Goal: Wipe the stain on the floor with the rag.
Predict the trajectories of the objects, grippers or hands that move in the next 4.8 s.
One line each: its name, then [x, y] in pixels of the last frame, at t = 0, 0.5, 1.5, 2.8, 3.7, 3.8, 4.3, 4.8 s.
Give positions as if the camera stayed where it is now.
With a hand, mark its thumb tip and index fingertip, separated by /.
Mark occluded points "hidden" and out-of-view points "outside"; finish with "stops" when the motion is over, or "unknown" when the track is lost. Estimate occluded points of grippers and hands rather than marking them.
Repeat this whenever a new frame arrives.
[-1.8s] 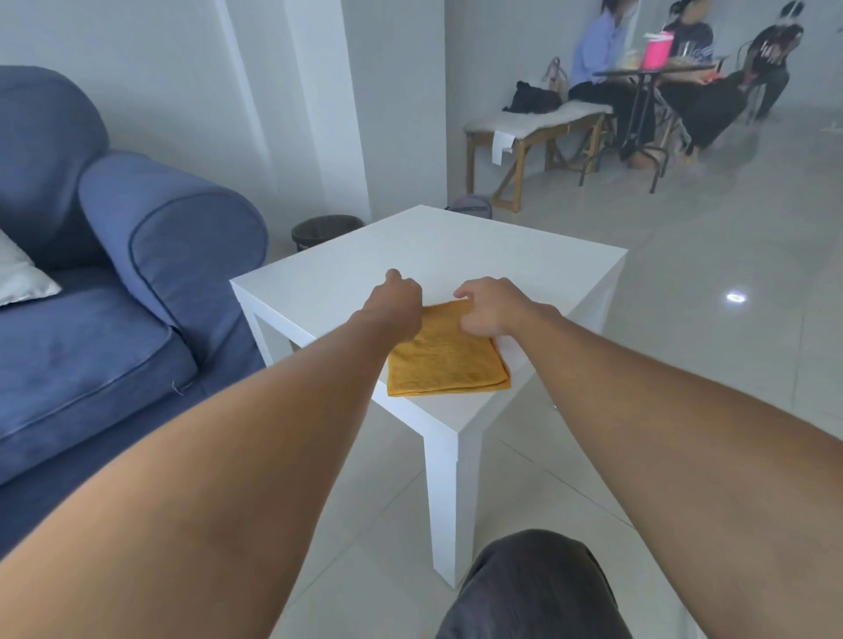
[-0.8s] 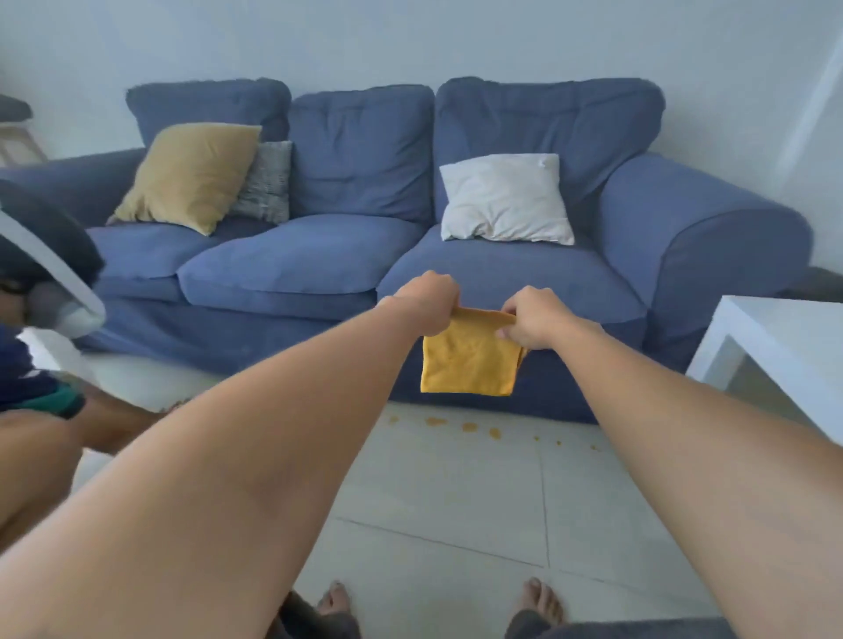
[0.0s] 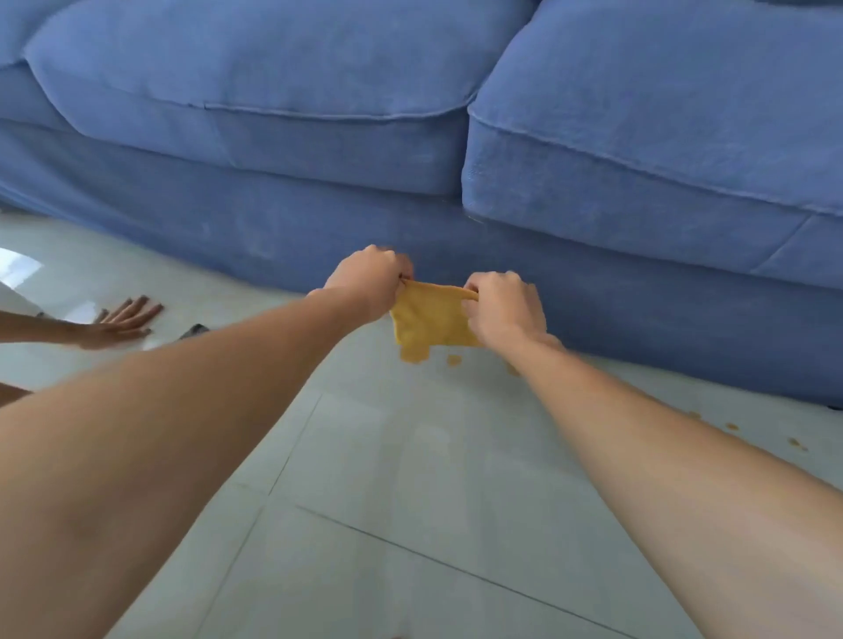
folded yellow rag: [435, 315] [416, 372] [355, 468] [361, 431] [409, 461] [401, 425] [511, 409] [449, 449]
left hand: [388, 277]/[403, 281] [405, 385]/[406, 356] [399, 475]/[404, 433] [403, 431]/[403, 394] [453, 467]/[457, 427] [443, 427]/[442, 391] [556, 419]/[556, 386] [494, 452]/[491, 412]
right hand: [472, 301]/[467, 300] [455, 419]/[466, 395] [492, 453]/[506, 418] [548, 479]/[568, 448] [600, 488]/[620, 457] [600, 488]/[621, 456] [606, 486]/[624, 456] [642, 500]/[670, 474]

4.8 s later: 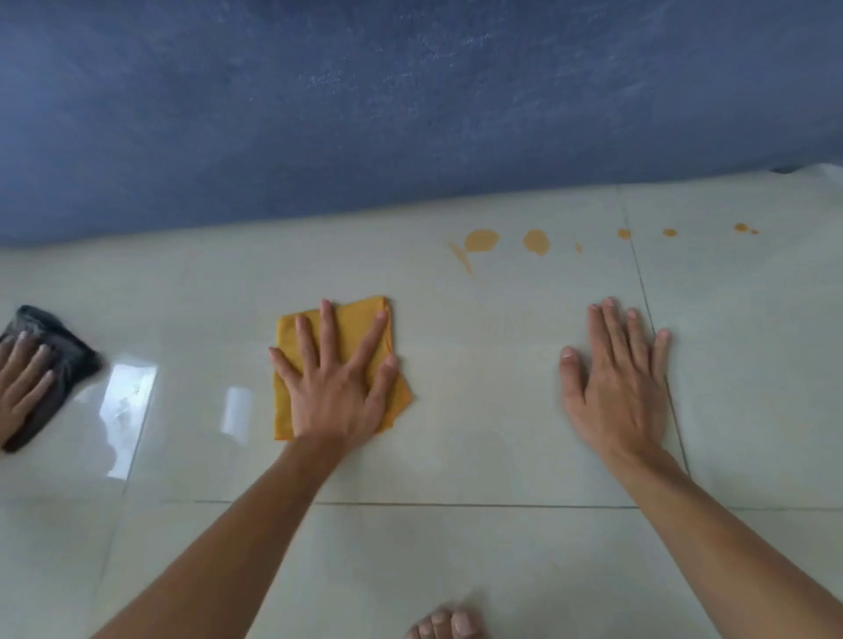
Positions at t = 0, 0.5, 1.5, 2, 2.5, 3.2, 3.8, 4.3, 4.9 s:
folded yellow rag: [339, 370] [465, 277] [523, 278] [427, 412] [568, 292] [501, 297] [672, 358] [599, 237] [786, 301]
left hand: [390, 356]/[377, 310] [522, 270]/[511, 229] [581, 279]/[571, 236] [480, 414]/[472, 359] [629, 296]/[620, 252] [553, 293]/[543, 248] [736, 391]/[755, 349] [659, 236]/[645, 196] outside
right hand: [575, 353]/[604, 312] [596, 346]/[610, 309] [655, 363]/[671, 324] [704, 372]/[716, 329] [727, 366]/[732, 325] [771, 380]/[792, 342] outside outside outside

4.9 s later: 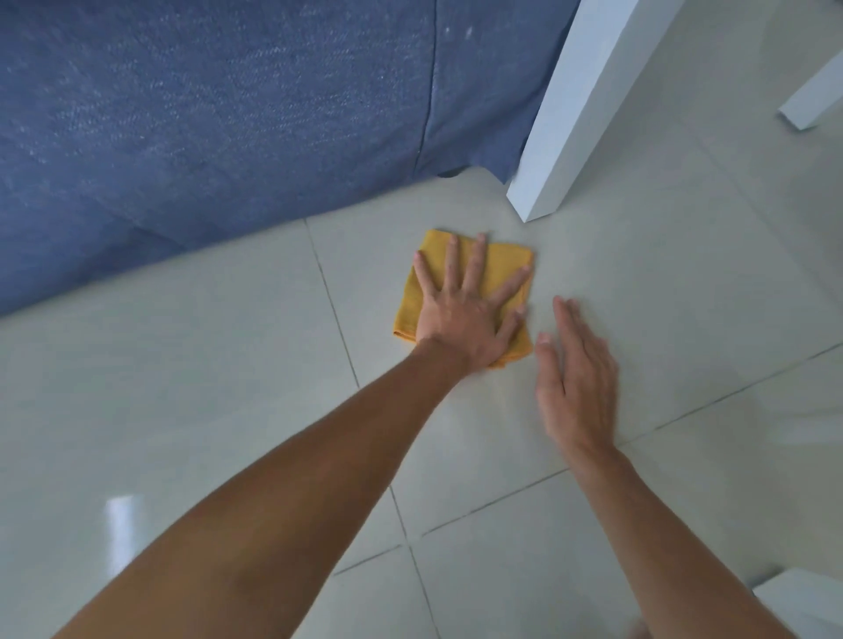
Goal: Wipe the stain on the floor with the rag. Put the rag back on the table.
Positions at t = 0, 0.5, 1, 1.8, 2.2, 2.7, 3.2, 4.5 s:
folded yellow rag: [466, 298] [334, 438] outside [188, 496] [388, 463] [392, 459] [426, 439] hidden
left hand: [523, 305]/[523, 261] [396, 444]/[394, 379] [31, 587]/[16, 518] [258, 474]/[240, 412] [455, 454]/[442, 389] [350, 401]/[342, 380] [392, 420]/[414, 411] unknown
right hand: [548, 338]/[562, 301] [387, 408]/[408, 358] [177, 515]/[208, 448] [369, 455]/[388, 404] [518, 407]/[535, 365] [438, 402]/[453, 344] [513, 427]/[525, 395] unknown

